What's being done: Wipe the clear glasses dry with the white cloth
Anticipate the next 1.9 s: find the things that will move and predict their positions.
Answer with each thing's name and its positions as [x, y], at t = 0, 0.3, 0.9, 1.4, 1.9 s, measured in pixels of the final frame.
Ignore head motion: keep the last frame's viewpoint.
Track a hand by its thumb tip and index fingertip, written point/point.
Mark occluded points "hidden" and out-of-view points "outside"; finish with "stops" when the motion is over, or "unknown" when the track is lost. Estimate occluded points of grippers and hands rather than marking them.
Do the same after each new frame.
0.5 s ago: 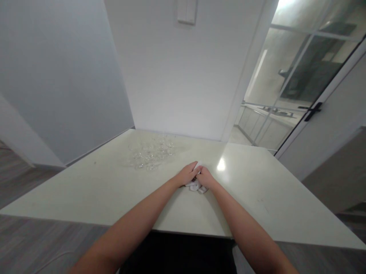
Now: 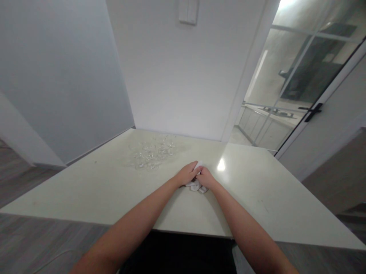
white cloth: [196, 181] [192, 178] [191, 178] [193, 175] [198, 166]
clear stemmed glass: [170, 147] [170, 147] [170, 147] [180, 148] [194, 164]
left hand: [201, 166]/[199, 170] [182, 149]/[180, 150] [179, 151]/[170, 148] [185, 152]/[183, 152] [192, 170]/[190, 168]
right hand: [195, 175]/[192, 173] [191, 175]/[189, 172] [190, 176]/[188, 172] [196, 166]/[191, 167] [197, 164]/[196, 159]

